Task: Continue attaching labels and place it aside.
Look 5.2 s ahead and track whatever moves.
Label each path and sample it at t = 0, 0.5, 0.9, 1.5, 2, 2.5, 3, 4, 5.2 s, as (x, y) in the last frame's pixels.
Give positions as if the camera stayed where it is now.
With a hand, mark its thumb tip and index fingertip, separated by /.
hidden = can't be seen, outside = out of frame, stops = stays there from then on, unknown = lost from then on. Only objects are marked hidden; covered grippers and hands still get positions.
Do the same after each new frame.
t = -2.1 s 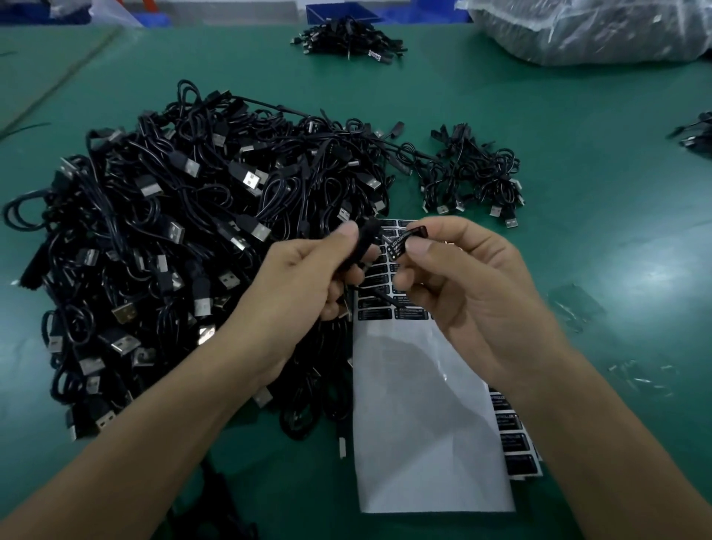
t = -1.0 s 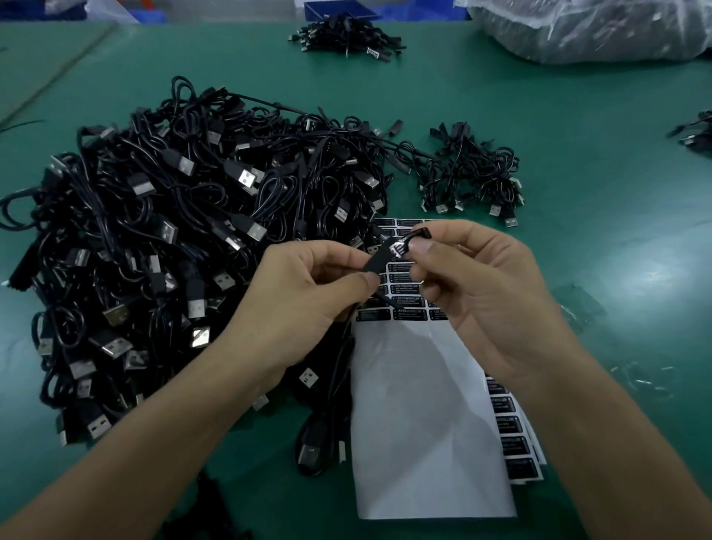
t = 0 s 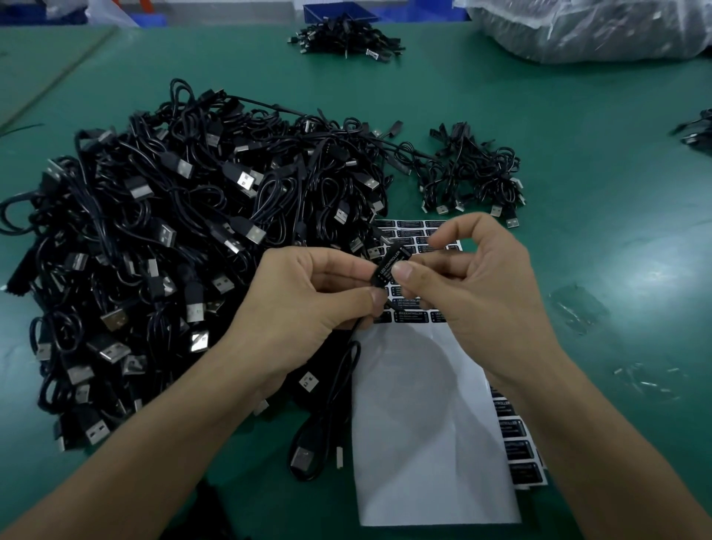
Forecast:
black USB cable: (339, 373) (339, 375) (339, 376) (339, 379) (340, 381) (337, 385) (337, 385) (331, 378) (353, 367)
small black label sticker: (390, 263) (388, 267) (388, 269) (387, 270) (387, 269) (388, 270) (399, 259) (386, 276) (346, 224)
left hand: (395, 302)/(386, 273) (387, 305)/(383, 283) (385, 305)/(381, 285) (391, 309)/(382, 286) (393, 309)/(386, 287) (374, 283)/(379, 287) (378, 279)/(385, 289) (389, 286)/(385, 280) (347, 242)/(354, 250)
right hand: (390, 266)/(430, 240) (389, 273)/(427, 249) (391, 271)/(428, 253) (390, 273)/(427, 260) (387, 273)/(421, 260) (384, 273)/(434, 278) (376, 267)/(395, 255) (396, 271)/(405, 265) (331, 333)/(363, 322)

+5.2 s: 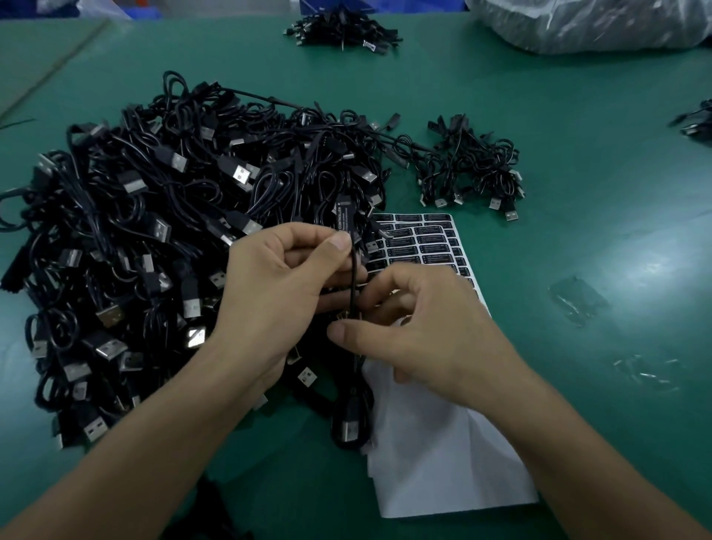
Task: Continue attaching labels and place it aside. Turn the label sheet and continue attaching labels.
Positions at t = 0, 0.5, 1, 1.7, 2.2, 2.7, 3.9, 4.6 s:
black USB cable: (353, 362) (382, 349) (377, 311) hidden hidden hidden hidden hidden
small black label sticker: (345, 217) (342, 220) (327, 216) hidden hidden hidden hidden hidden
black USB cable: hidden hidden hidden hidden hidden (298, 171) (394, 219) (419, 209)
left hand: (345, 235)/(352, 244) (356, 252)/(340, 231) (345, 243)/(328, 220) (341, 240)/(335, 231) (342, 257)/(343, 261) (354, 258)/(363, 263) (264, 132)/(309, 153) (348, 229)/(370, 241)
right hand: (330, 328)/(363, 316) (354, 314)/(366, 318) (364, 325)/(366, 307) (493, 136)/(497, 134) (337, 138)/(346, 159) (279, 179)/(287, 169) (418, 226)/(439, 228) (453, 201)/(458, 206)

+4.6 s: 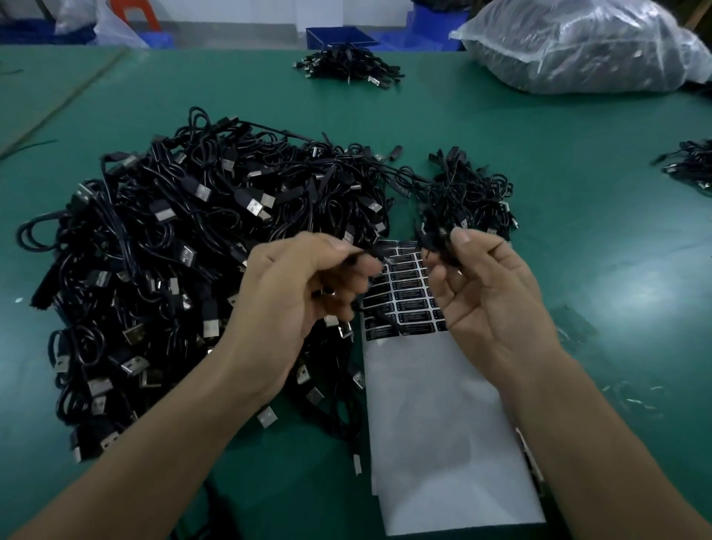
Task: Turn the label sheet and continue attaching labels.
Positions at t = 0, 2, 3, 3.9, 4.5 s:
label sheet with white backing: (432, 377) (432, 377) (431, 375) (424, 380) (416, 382)
black USB cable: (423, 243) hidden (390, 299) (369, 293) (366, 291)
left hand: (361, 261)/(379, 272) (401, 258)/(420, 219) (429, 323)/(390, 334) (407, 339)/(375, 329) (402, 336)/(374, 324)
right hand: (453, 235)/(457, 239) (467, 269)/(463, 274) (430, 342)/(435, 271) (398, 323)/(404, 334) (405, 316)/(404, 336)

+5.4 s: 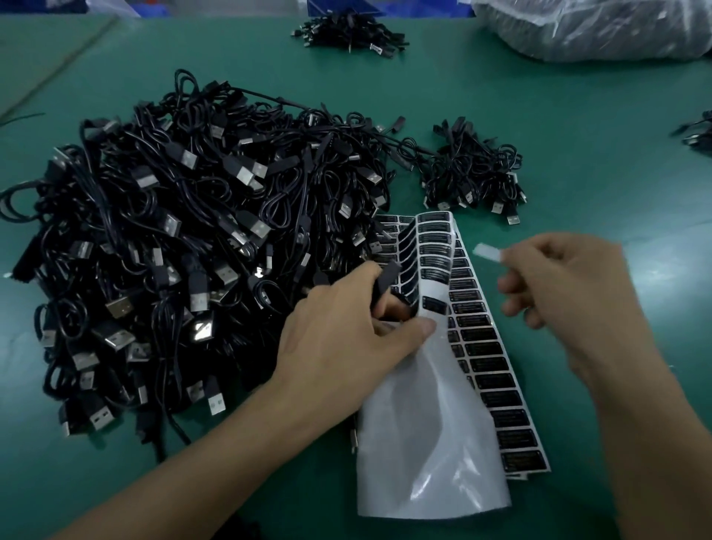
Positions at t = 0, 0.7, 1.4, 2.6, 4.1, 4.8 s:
black USB cable: (385, 281) (342, 257) (298, 241) (360, 226) (379, 254) (379, 257)
small black label sticker: (489, 253) (393, 232) (366, 241) (421, 212) (386, 241) (387, 244)
left hand: (444, 321)/(388, 320) (401, 263)/(356, 284) (361, 239)/(313, 259) (366, 240)/(394, 232) (387, 270)/(399, 245) (390, 275)/(397, 250)
right hand: (505, 253)/(493, 261) (410, 227)/(401, 234) (368, 261)/(364, 246) (408, 226)/(426, 209) (387, 248)/(396, 238) (387, 248)/(392, 242)

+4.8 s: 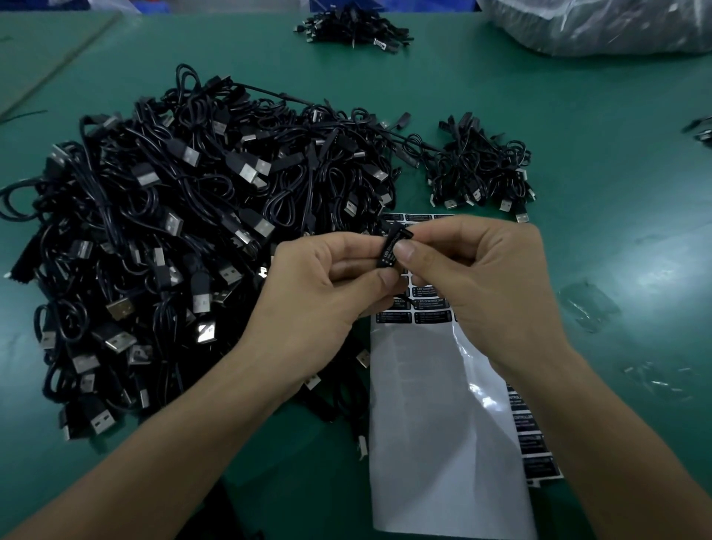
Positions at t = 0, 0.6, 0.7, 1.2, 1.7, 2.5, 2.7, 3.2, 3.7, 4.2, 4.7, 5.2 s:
black USB cable: (386, 257) (387, 259) (387, 258) (387, 258) (387, 260) (372, 292) (373, 293) (396, 272) (388, 263) (390, 259) (387, 267) (392, 260)
small black label sticker: (394, 244) (395, 244) (395, 244) (394, 244) (393, 244) (392, 240) (399, 237) (398, 263) (398, 251) (394, 251) (399, 254) (413, 232)
left hand: (397, 275)/(405, 250) (399, 276)/(406, 251) (399, 274)/(405, 251) (398, 277)/(404, 254) (399, 279)/(402, 259) (382, 260)/(396, 257) (387, 259)/(402, 244) (385, 268)/(409, 258) (394, 267)/(405, 249) (390, 260)/(389, 271) (396, 276)/(395, 262) (396, 281)/(387, 274)
right hand: (394, 247)/(400, 241) (394, 247)/(401, 238) (394, 246)/(402, 237) (392, 245)/(399, 238) (390, 248)/(398, 239) (388, 248)/(425, 212) (391, 246)/(405, 215) (398, 242)/(393, 253) (415, 236)/(388, 249) (401, 239)/(392, 238) (411, 233)/(398, 231) (410, 236)/(420, 211)

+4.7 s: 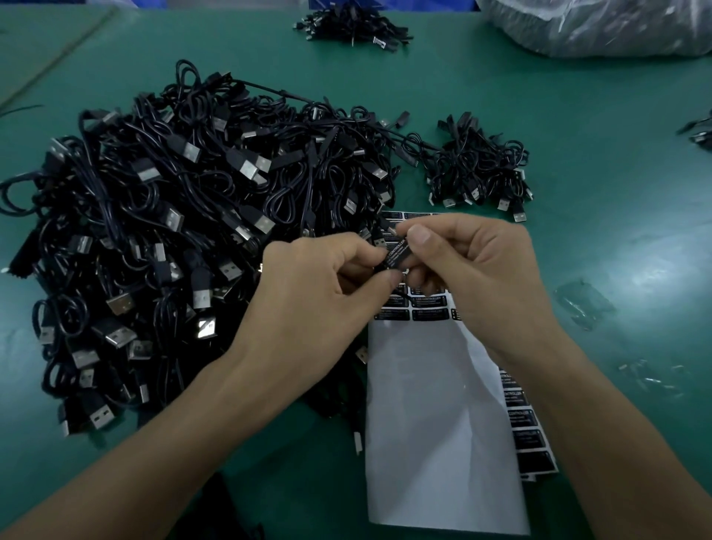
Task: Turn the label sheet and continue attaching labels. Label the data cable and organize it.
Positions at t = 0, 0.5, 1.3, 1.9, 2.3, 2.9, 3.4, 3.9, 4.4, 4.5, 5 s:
black USB cable: (386, 264) (391, 258) (398, 258) (363, 255) (500, 156) hidden hidden hidden hidden hidden hidden
small black label sticker: (398, 252) (412, 230) (422, 220) hidden hidden hidden hidden hidden hidden hidden hidden
black USB cable: hidden hidden hidden hidden hidden hidden hidden (327, 144) (381, 214) (390, 210) (372, 244)
left hand: (395, 273)/(394, 260) (394, 279)/(386, 272) (405, 274)/(391, 293) (339, 180)/(346, 214) (354, 222)/(367, 235) (361, 233)/(368, 246) (378, 313)/(370, 325) (386, 252)/(361, 280) (404, 242)/(377, 239) (377, 240)/(370, 247) (402, 254)/(378, 226)
right hand: (410, 231)/(397, 229) (409, 234)/(419, 209) (413, 220)/(408, 222) (336, 291)/(346, 256) (472, 158)/(499, 124) (514, 127)/(521, 151) (291, 217)/(311, 221) (310, 145)/(315, 165) (421, 151)/(426, 179) (439, 153)/(440, 183) (362, 202)/(379, 231)

